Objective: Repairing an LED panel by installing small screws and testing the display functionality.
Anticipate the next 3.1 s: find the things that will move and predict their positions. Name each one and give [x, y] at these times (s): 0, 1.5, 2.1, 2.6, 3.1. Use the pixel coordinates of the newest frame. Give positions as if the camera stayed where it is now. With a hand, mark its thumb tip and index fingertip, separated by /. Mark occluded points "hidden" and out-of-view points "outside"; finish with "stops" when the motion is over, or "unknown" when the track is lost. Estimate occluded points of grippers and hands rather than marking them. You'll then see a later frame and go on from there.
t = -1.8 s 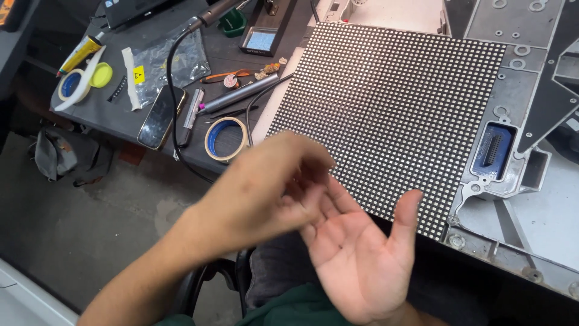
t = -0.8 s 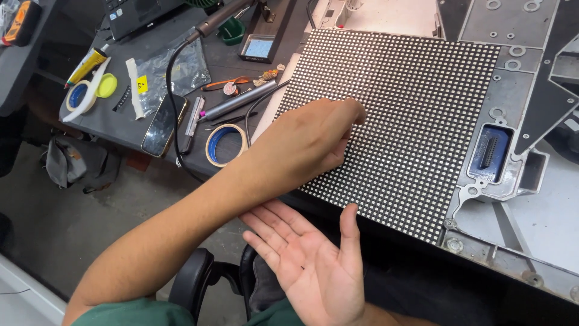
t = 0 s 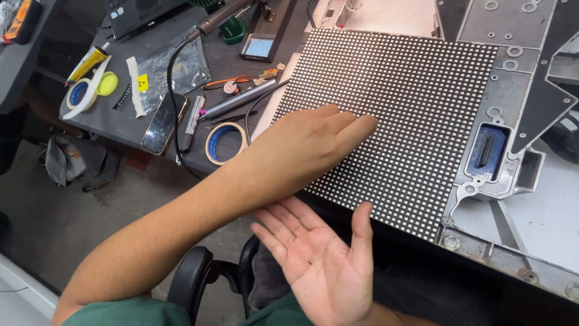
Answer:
left hand: [333, 143]/[352, 139] [319, 141]/[317, 140] [352, 111]/[354, 114] [348, 114]/[348, 112] [352, 111]/[355, 112]
right hand: [372, 207]/[278, 194] [411, 228]/[320, 177] [393, 238]/[308, 219] [396, 246]/[312, 226] [402, 253]/[316, 239]

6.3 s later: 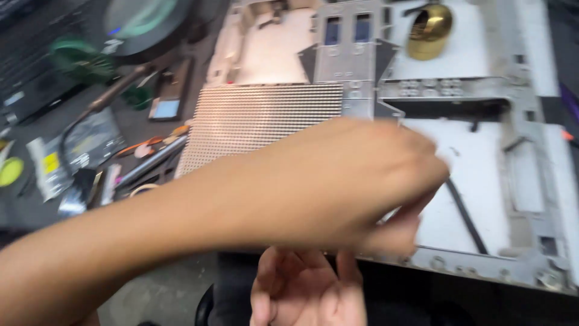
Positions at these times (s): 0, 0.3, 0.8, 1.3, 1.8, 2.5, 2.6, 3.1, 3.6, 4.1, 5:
left hand: [409, 220]/[395, 204] [264, 306]/[251, 306] [185, 318]/[181, 303] [166, 190]/[170, 191] [203, 156]/[206, 161] [198, 159]/[205, 146] [199, 159]/[206, 146] [194, 158]/[209, 149] [194, 167]/[203, 165] [179, 175]/[191, 169] [182, 255]/[169, 251]
right hand: [341, 250]/[294, 247] [310, 266]/[300, 279] [228, 255]/[187, 258] [209, 255]/[156, 267] [224, 247]/[161, 267] [227, 248]/[160, 266] [229, 247]/[160, 266] [230, 250]/[161, 270] [230, 252]/[164, 271] [226, 253]/[161, 269] [239, 247]/[169, 266]

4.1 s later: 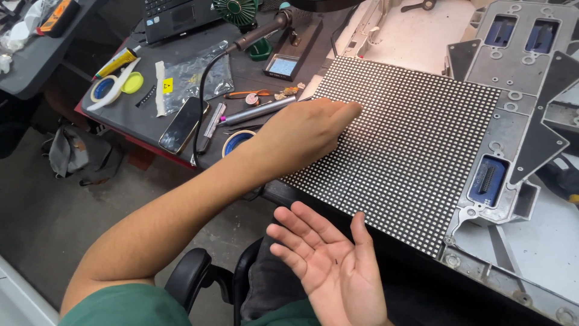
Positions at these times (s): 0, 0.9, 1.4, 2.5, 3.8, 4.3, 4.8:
left hand: [323, 128]/[340, 125] [341, 200]/[331, 191] [328, 250]/[321, 256] [315, 115]/[312, 119] outside outside outside
right hand: [361, 214]/[292, 206] [373, 214]/[305, 206] [373, 215]/[293, 199] [377, 224]/[301, 212] unknown

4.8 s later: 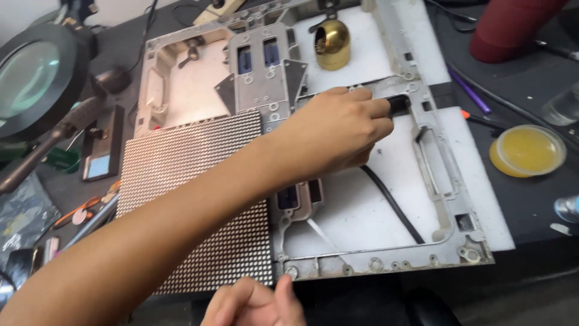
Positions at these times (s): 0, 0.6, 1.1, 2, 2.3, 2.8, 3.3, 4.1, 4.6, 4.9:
left hand: [365, 139]/[368, 138] outside outside [54, 283]/[46, 291] [79, 237]/[80, 237] [83, 230]/[80, 236] [69, 237]/[77, 248] outside outside outside
right hand: [287, 276]/[227, 325] [252, 290]/[125, 314] [204, 298]/outside [170, 318]/outside [179, 308]/outside [182, 302]/outside [185, 306]/outside [186, 313]/outside [183, 319]/outside [182, 315]/outside

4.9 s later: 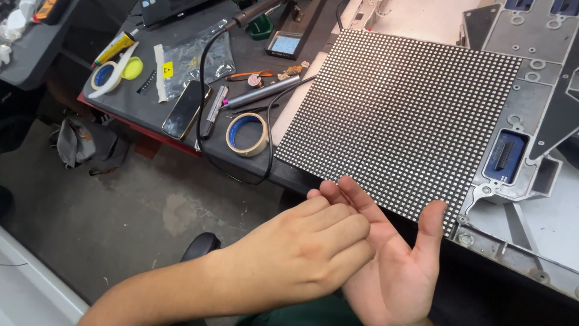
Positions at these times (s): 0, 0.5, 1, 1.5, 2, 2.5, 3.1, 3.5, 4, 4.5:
left hand: [358, 246]/[350, 249] [299, 133]/[305, 136] [297, 107]/[299, 112] [297, 110]/[297, 112] [292, 97]/[294, 96] [369, 241]/[353, 249] [379, 252]/[362, 251] [332, 140]/[330, 134] [315, 112]/[309, 114] [316, 112]/[311, 114]
right hand: [443, 204]/[343, 182] [430, 205]/[329, 186] [422, 207]/[324, 191] [421, 208]/[320, 195] [431, 209]/[329, 189] [436, 198]/[341, 175] [437, 200]/[344, 177] [410, 205]/[334, 191] [397, 216]/[325, 221] [396, 219]/[326, 228]

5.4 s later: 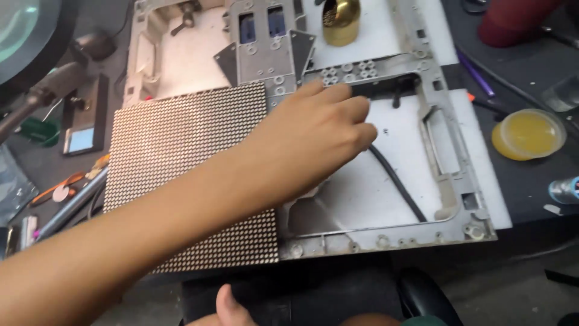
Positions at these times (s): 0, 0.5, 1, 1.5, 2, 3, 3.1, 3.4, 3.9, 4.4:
left hand: [317, 138]/[339, 148] [386, 122]/[390, 126] [395, 121]/[394, 116] outside outside outside outside [46, 253]/[32, 250] [106, 224]/[103, 214] [95, 229]/[111, 220]

